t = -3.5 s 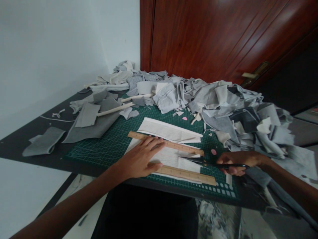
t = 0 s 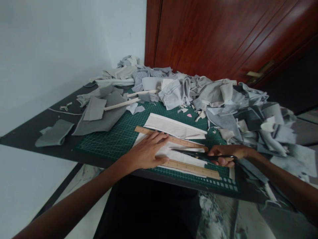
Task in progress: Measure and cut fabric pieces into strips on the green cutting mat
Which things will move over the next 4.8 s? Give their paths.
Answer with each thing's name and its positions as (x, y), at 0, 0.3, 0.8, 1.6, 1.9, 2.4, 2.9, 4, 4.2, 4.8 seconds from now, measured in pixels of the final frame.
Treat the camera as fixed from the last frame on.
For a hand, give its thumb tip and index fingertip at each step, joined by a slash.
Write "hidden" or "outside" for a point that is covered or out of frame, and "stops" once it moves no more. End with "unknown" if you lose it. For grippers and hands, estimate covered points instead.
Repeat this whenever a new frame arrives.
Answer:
black-handled scissors: (205, 156) (197, 155) (196, 156) (190, 153) (190, 154) (188, 153) (188, 154) (180, 151) stops
left hand: (167, 159)/(171, 140) (168, 159)/(170, 133) (166, 157)/(169, 133) (168, 158)/(170, 132) (159, 146)/(166, 131) (151, 152)/(154, 134) (151, 153)/(153, 134) (152, 156)/(153, 133) (151, 156)/(152, 133) (152, 156)/(147, 125)
right hand: (217, 167)/(218, 164) (210, 165)/(210, 162) (207, 166)/(211, 163) (201, 164)/(205, 161) (200, 163)/(203, 160) (199, 163)/(204, 161) (197, 165)/(203, 162) (189, 160)/(193, 159) stops

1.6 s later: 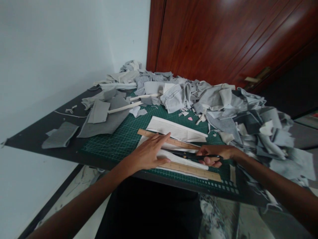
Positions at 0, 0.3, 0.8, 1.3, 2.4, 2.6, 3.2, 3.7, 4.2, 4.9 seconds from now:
black-handled scissors: (192, 156) (192, 156) (191, 156) (190, 156) (182, 153) (182, 153) (182, 153) (176, 153) (174, 152) (174, 151)
left hand: (170, 160)/(172, 134) (162, 148)/(169, 133) (154, 154)/(157, 137) (154, 155)/(156, 137) (155, 158)/(155, 136) (154, 159)/(155, 136) (155, 159)/(151, 128) (155, 159)/(146, 124) (154, 161)/(144, 123) (151, 158)/(143, 123)
right hand: (203, 167)/(207, 163) (203, 165)/(205, 163) (201, 165)/(206, 163) (199, 167)/(204, 165) (192, 162)/(195, 161) (191, 163)/(196, 162) (193, 163)/(195, 162) (185, 161)/(189, 160) (180, 159)/(189, 158) (180, 159)/(189, 158)

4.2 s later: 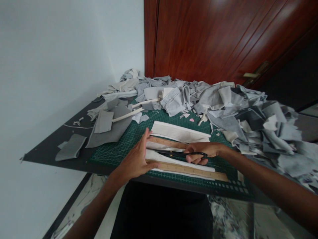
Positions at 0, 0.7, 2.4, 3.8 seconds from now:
black-handled scissors: (178, 155) (177, 154) hidden (235, 144)
left hand: (159, 165)/(146, 129) (156, 162)/(146, 129) (152, 164)/(160, 165) (173, 175)/(179, 164)

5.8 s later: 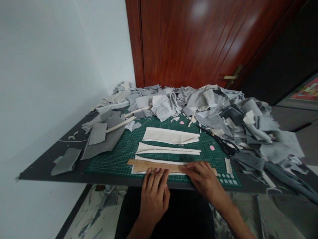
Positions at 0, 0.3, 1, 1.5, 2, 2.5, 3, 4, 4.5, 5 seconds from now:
wooden ruler: (165, 167) (165, 165) (164, 163) (165, 160) (166, 156) (166, 156) (169, 156) stops
pink tailor's chalk: (212, 148) (212, 148) (212, 148) (212, 148) (212, 148) (212, 148) (212, 148) (212, 148) (212, 148) (203, 152)
left hand: (164, 184)/(170, 171) (164, 183)/(169, 170) (165, 182)/(170, 170) (165, 182)/(170, 170) (165, 183)/(170, 170) (165, 182)/(170, 170) (165, 182)/(169, 170) (158, 183)/(166, 175) (153, 173)/(162, 169) (141, 165)/(141, 156)
right hand: (190, 173)/(179, 166) (187, 169)/(180, 165) (182, 165)/(180, 164) (179, 162)/(179, 163) (179, 157)/(178, 160) (182, 160)/(178, 159) (203, 172)/(195, 175) (217, 178)/(211, 180) (224, 166)/(217, 163) (213, 148)/(210, 149)

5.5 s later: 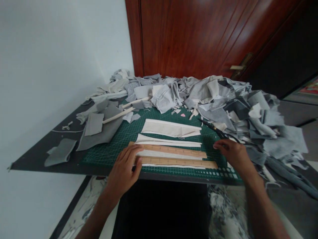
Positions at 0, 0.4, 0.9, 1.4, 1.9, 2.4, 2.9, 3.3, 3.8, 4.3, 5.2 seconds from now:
pink tailor's chalk: (192, 149) (181, 154) (177, 154) (187, 153) (190, 155) (191, 156) (192, 155) (175, 156) (170, 156) (169, 156) (191, 157)
left hand: (139, 158)/(143, 150) (137, 155)/(139, 154) (144, 159)/(146, 144) (144, 158)/(148, 148) (145, 158)/(149, 151) (145, 158)/(149, 151) (162, 167)/(170, 156) (166, 168)/(173, 157) (165, 168)/(169, 158) (164, 167)/(168, 152) (164, 168)/(170, 154)
right hand: (213, 143)/(214, 147) (180, 152)/(179, 152) (177, 154)/(176, 155) (188, 154)/(186, 154) (190, 155)/(189, 155) (191, 157)/(190, 156) (192, 156)/(192, 156) (176, 156)/(175, 158) (170, 156)/(170, 158) (168, 156)/(167, 157) (186, 158)/(185, 158)

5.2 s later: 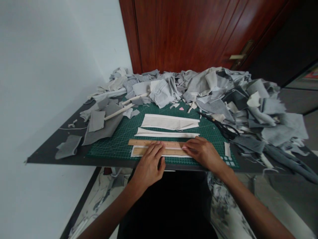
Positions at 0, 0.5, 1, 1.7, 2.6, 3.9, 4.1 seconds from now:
pink tailor's chalk: (188, 148) (200, 148) (209, 146) (165, 142) (151, 146) (162, 142) (142, 144)
left hand: (163, 158)/(168, 146) (163, 158)/(167, 146) (168, 157)/(170, 145) (202, 169)/(192, 152) (187, 160)/(191, 152) (191, 159)/(193, 150) (191, 160)/(194, 153)
right hand: (183, 148)/(183, 149) (200, 149)/(198, 148) (210, 147)/(208, 147) (165, 142)/(166, 143) (155, 147)/(153, 148) (164, 144)/(164, 145) (144, 144)/(144, 146)

